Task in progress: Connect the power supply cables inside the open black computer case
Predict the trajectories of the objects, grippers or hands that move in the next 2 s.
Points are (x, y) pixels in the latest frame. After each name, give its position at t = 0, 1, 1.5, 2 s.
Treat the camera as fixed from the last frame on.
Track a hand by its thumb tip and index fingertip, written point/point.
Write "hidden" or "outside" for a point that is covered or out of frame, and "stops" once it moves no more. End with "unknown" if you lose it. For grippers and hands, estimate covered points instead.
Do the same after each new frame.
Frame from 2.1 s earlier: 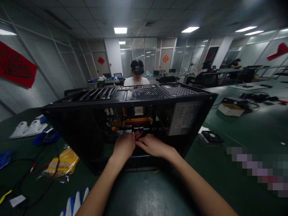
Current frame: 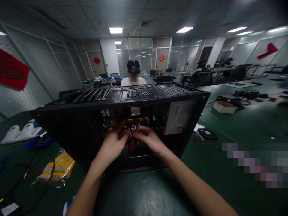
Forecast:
multicolored power cable bundle with connector: (133, 134) (135, 136) (137, 140) (137, 141)
left hand: (128, 130)/(128, 122) (133, 131)/(136, 132) (132, 134)/(132, 137) (131, 134)/(131, 137)
right hand: (133, 134)/(131, 133) (139, 126)/(140, 133) (140, 131)/(141, 137) (140, 131)/(140, 137)

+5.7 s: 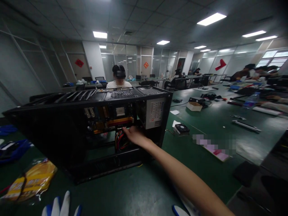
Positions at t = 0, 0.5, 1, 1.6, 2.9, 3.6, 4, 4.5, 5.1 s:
multicolored power cable bundle with connector: (120, 137) (121, 136) (120, 139) (120, 139) (121, 137) (121, 136) (121, 136) (119, 139) (126, 145)
right hand: (122, 128)/(127, 138) (123, 127)/(126, 136) (122, 130)/(125, 138) (120, 133)/(125, 141) (117, 143)/(119, 149) (117, 143)/(120, 147) (117, 143)/(119, 147) (119, 139)/(123, 144) (124, 140)/(129, 141)

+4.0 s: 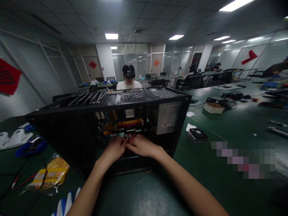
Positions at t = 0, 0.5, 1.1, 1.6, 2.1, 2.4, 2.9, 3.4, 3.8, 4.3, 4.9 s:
multicolored power cable bundle with connector: (130, 138) (127, 141) (134, 147) (131, 150) (126, 147) (128, 147) (129, 139) (132, 142) stops
left hand: (125, 142)/(127, 147) (126, 140)/(126, 146) (127, 138)/(126, 145) (125, 142)/(125, 147) (124, 138)/(124, 148) (127, 139)/(131, 141) (125, 135)/(126, 135) (126, 138)/(128, 141) stops
right hand: (126, 146)/(128, 150) (128, 141)/(131, 146) (133, 143)/(138, 143) (130, 140)/(134, 142) (126, 131)/(130, 142) (130, 132)/(132, 141) (135, 127)/(136, 134) (136, 132)/(137, 141) (135, 132)/(136, 141) (135, 133)/(135, 141) (135, 135)/(132, 138)

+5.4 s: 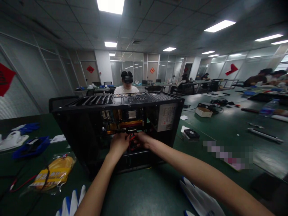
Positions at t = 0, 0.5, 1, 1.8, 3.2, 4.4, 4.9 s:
multicolored power cable bundle with connector: (132, 140) (132, 141) (132, 139) (132, 147) (131, 138) (134, 139) (133, 140)
left hand: (129, 137)/(130, 139) (129, 137)/(130, 138) (128, 134)/(125, 138) (132, 136)/(130, 144) (132, 132)/(133, 133) (129, 137)/(129, 139) (129, 138)/(130, 141)
right hand: (134, 134)/(133, 136) (134, 134)/(132, 135) (134, 130)/(138, 139) (134, 143)/(137, 146) (132, 126)/(135, 132) (137, 131)/(140, 135) (135, 133)/(139, 137)

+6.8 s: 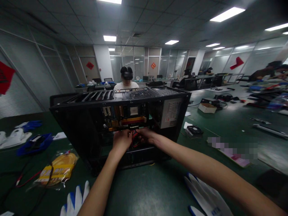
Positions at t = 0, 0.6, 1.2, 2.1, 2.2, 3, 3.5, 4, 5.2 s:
left hand: (131, 132)/(131, 133) (131, 132)/(131, 134) (135, 133)/(131, 140) (124, 131)/(127, 122) (125, 129)/(126, 120) (133, 126)/(131, 122) (131, 128)/(129, 128) (133, 129)/(135, 132) (132, 133)/(132, 138)
right hand: (137, 131)/(137, 132) (136, 130)/(136, 132) (136, 124)/(139, 135) (136, 121)/(136, 129) (134, 126)/(135, 134) (138, 119)/(140, 126) (139, 119)/(140, 127) (138, 121)/(140, 127) (138, 128)/(140, 133)

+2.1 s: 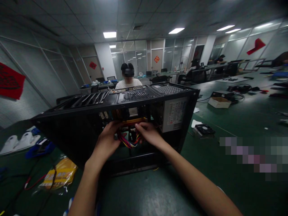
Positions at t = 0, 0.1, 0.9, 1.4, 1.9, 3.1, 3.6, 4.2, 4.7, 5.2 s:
multicolored power cable bundle with connector: (129, 140) (128, 142) (133, 136) (133, 137) (133, 137) (137, 140) stops
left hand: (122, 135)/(125, 126) (123, 133)/(124, 123) (130, 131)/(129, 125) (129, 132)/(127, 132) (131, 134)/(134, 137) (132, 136)/(133, 141) (131, 135)/(131, 137) (132, 135)/(130, 138) (132, 135)/(132, 139) (133, 135)/(133, 139)
right hand: (135, 125)/(135, 133) (132, 130)/(134, 138) (135, 124)/(138, 130) (137, 123)/(139, 131) (136, 124)/(139, 131) (139, 131)/(141, 136) (139, 130)/(141, 135) (138, 131)/(138, 135) stops

